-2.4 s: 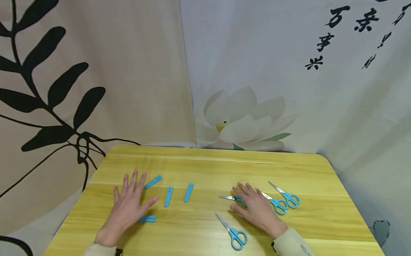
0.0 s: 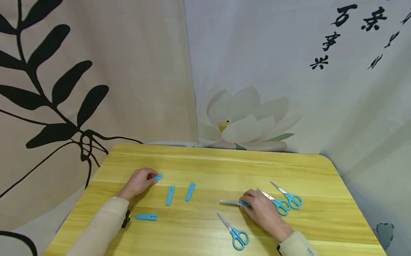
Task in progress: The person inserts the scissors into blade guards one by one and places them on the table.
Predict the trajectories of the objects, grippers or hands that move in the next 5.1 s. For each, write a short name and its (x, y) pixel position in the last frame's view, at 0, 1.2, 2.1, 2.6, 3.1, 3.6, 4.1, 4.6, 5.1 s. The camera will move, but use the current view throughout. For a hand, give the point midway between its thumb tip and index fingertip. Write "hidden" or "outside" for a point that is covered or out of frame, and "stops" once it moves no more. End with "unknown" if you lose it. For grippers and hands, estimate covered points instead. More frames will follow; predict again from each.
blue-handled scissors: (240, 203) (240, 195) (238, 193) (235, 192) (231, 192) (230, 193) (229, 193) (227, 193) (225, 192)
blue blade guard: (157, 178) (159, 177) (181, 185) (193, 189) (200, 191) (204, 191) (207, 192) stops
left hand: (154, 178) (157, 177) (178, 185) (190, 189) (197, 191) (200, 191) (204, 191) stops
right hand: (236, 204) (237, 196) (235, 195) (233, 194) (228, 194) (227, 194) (225, 194) (224, 193) (221, 194)

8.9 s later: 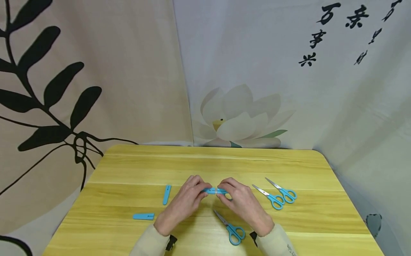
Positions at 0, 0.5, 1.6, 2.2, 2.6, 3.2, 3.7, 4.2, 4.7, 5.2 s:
blue-handled scissors: (218, 191) (218, 191) (217, 193) (218, 192) (218, 187) (222, 172) stops
blue blade guard: (209, 191) (209, 191) (209, 193) (210, 192) (207, 186) (211, 173) stops
left hand: (206, 191) (206, 191) (207, 194) (208, 192) (204, 183) (177, 186) (162, 193) (153, 196) (150, 201) (147, 211)
right hand: (214, 193) (214, 193) (212, 195) (213, 193) (213, 187) (219, 174) (219, 171) (219, 172) (222, 167) (227, 173)

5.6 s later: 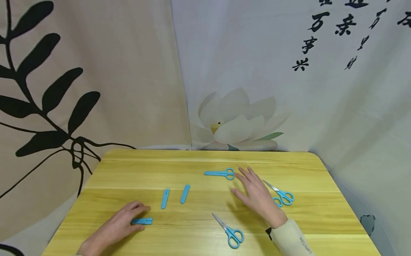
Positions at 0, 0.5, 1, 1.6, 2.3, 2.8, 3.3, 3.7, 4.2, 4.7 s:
blue-handled scissors: (228, 230) (228, 230) (228, 230) (228, 230) (228, 230) (228, 230) (228, 227) (227, 226) (227, 223) (228, 214)
blue blade guard: (142, 221) (143, 220) (144, 219) (145, 218) (155, 217) (158, 217) (160, 217) (161, 217) (169, 213) (184, 208)
left hand: (145, 218) (146, 220) (146, 221) (148, 218) (157, 217) (159, 217) (161, 217) (161, 218) (168, 215) (181, 209)
right hand: (229, 181) (235, 187) (234, 197) (226, 212) (220, 223) (220, 226) (220, 227) (222, 227) (222, 225) (224, 216)

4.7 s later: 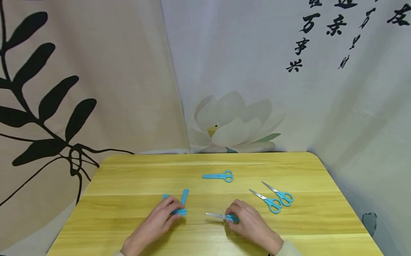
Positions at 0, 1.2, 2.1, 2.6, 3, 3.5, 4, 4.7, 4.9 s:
blue-handled scissors: (227, 217) (224, 204) (220, 203) (217, 202) stops
blue blade guard: (179, 213) (195, 202) (197, 202) (199, 201) (200, 200) (202, 200) stops
left hand: (180, 213) (194, 202) (195, 202) (198, 202) (199, 201) (200, 201) stops
right hand: (223, 219) (219, 205) (215, 205) (213, 203) stops

